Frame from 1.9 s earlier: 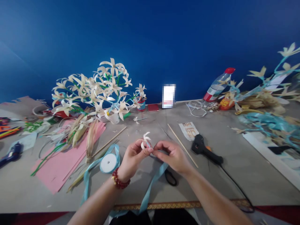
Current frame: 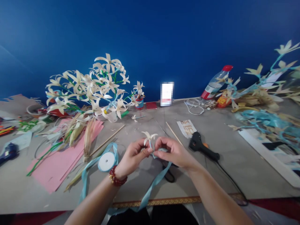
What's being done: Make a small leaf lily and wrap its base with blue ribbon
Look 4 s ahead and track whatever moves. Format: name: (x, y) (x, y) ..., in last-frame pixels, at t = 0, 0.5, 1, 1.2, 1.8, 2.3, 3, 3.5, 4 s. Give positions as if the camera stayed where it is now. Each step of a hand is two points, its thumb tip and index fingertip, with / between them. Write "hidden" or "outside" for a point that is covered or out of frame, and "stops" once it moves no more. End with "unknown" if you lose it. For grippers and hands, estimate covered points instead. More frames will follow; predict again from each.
small white leaf lily: (150, 141) (149, 142) (150, 145) (149, 144) (149, 139) (148, 139) (145, 137) (129, 139) (132, 151)
light blue ribbon strip: (159, 176) (155, 170) (157, 180) (157, 181) (158, 178) (159, 175) (158, 169) (147, 167) (145, 182)
left hand: (153, 148)/(152, 152) (153, 148)/(151, 151) (152, 155)/(151, 155) (152, 154)/(151, 154) (152, 149)/(152, 151) (153, 147)/(152, 148) (151, 145)/(151, 144) (141, 143)/(138, 142) (143, 155)/(141, 154)
right hand: (154, 152)/(157, 152) (154, 151)/(154, 153) (153, 159)/(155, 161) (152, 159)/(155, 161) (153, 152)/(154, 155) (154, 150)/(155, 153) (155, 147)/(156, 151) (151, 181)/(148, 179) (157, 163)/(155, 160)

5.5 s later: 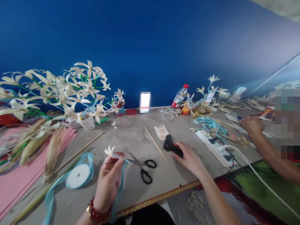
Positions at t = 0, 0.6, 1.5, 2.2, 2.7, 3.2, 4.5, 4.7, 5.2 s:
black hot glue gun: (172, 147) (172, 144) (150, 173) (141, 176) (140, 175) (142, 175) (170, 147) (170, 149) (171, 152)
left hand: (121, 158)/(120, 158) (121, 158)/(120, 157) (121, 157)/(119, 159) (120, 157)/(117, 159) (120, 156)/(118, 158) (120, 156)/(118, 158) (121, 156)/(118, 158) (122, 156)/(119, 158) (125, 161)/(122, 165)
right hand: (176, 151)/(175, 144) (177, 150)/(173, 144) (149, 178)/(146, 170) (141, 181)/(139, 171) (143, 179)/(139, 174) (144, 180)/(140, 175) (173, 152)/(173, 147) (172, 152)/(171, 144) (136, 173)/(128, 177)

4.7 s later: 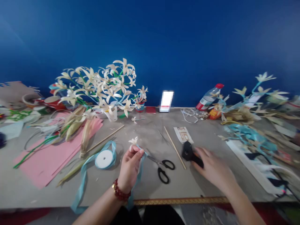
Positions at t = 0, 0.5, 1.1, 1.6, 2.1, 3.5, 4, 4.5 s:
small white leaf lily: (136, 143) (138, 148) (140, 152) (142, 157) (142, 160) (144, 161) (143, 161) (137, 152)
light blue ribbon strip: (140, 171) (144, 177) (148, 186) (152, 193) (158, 195) (166, 188) (165, 193) (159, 182)
left hand: (143, 150)/(139, 151) (147, 155)/(144, 158) (149, 161)/(145, 164) (150, 164)/(147, 166) (149, 166)/(150, 163) (154, 172)/(152, 171) (154, 174)/(152, 175) (146, 165)/(143, 163)
right hand: (194, 157)/(193, 149) (156, 170)/(149, 171) (154, 173)/(150, 176) (159, 176)/(154, 180) (163, 182)/(155, 184) (153, 171)/(156, 172) (148, 174)/(148, 172) (160, 163)/(152, 168)

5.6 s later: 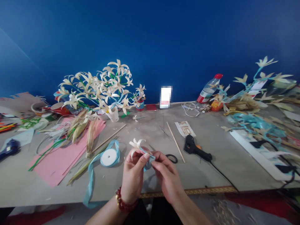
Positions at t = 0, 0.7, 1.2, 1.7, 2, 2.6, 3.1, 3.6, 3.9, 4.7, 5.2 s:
small white leaf lily: (139, 148) (138, 148) (138, 148) (140, 155) (140, 156) (139, 167) (138, 171) (137, 173) (138, 174) (137, 172) (136, 176)
light blue ribbon strip: (149, 164) (146, 165) (148, 166) (152, 169) (153, 170) (154, 177) (154, 178) (154, 180) (154, 181) (152, 183) (151, 189)
left hand: (149, 153)/(145, 155) (148, 153)/(144, 154) (149, 153)/(146, 155) (149, 159)/(147, 156) (149, 162)/(148, 161) (150, 169)/(150, 170) (149, 171)/(149, 172) (150, 175)/(150, 175) (150, 175)/(149, 176) (149, 176)/(149, 177) (148, 182)/(147, 182)
right hand: (151, 160)/(152, 162) (155, 165)/(157, 163) (156, 163)/(152, 162) (161, 167)/(155, 166) (161, 167)/(157, 167) (165, 174)/(159, 173) (164, 175)/(161, 172) (162, 176)/(160, 171) (160, 176)/(158, 172) (159, 177)/(155, 176) (158, 182)/(156, 180)

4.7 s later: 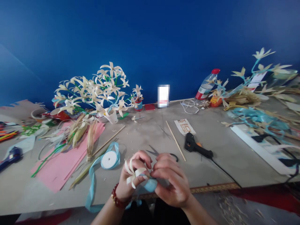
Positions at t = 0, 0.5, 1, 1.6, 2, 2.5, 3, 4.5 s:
small white leaf lily: (135, 174) (134, 178) (136, 179) (137, 165) (138, 162) (140, 163) (138, 169) (138, 177)
light blue ribbon strip: (150, 185) (149, 190) (148, 195) (143, 186) (145, 185) (142, 176) (143, 181) (141, 192)
black-handled scissors: (162, 156) (162, 156) (162, 156) (162, 156) (162, 156) (162, 156) (162, 156) (168, 212)
left hand: (147, 178)/(148, 178) (146, 184)/(145, 183) (148, 183)/(149, 178) (148, 169)/(147, 169) (148, 167)/(148, 167) (140, 172)/(140, 177) (142, 183)/(140, 187) (141, 191)/(142, 199)
right hand: (157, 179)/(153, 177) (156, 183)/(154, 181) (158, 183)/(155, 182) (154, 173)/(152, 172) (155, 171)/(152, 170) (154, 171)/(151, 171) (163, 173)/(159, 164) (176, 214)/outside

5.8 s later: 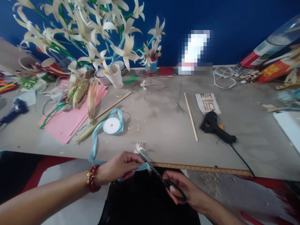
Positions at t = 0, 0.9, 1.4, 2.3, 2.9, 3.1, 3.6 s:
light blue ribbon strip: (142, 166) (145, 164) (147, 167) (147, 167) (147, 167) (147, 167) (131, 152)
black-handled scissors: (165, 181) (164, 181) (165, 184) (164, 183) (163, 183) (163, 182) (185, 149)
left hand: (140, 165)/(145, 167) (147, 165)/(144, 171) (150, 165)/(145, 171) (150, 166)/(144, 171) (150, 166)/(145, 171) (150, 166)/(144, 172) (126, 163)/(127, 170)
right hand: (170, 189)/(167, 186) (162, 192)/(169, 187) (168, 196)/(168, 188) (165, 193)/(167, 188) (163, 189)/(165, 186) (161, 189)/(165, 187) (184, 154)/(189, 153)

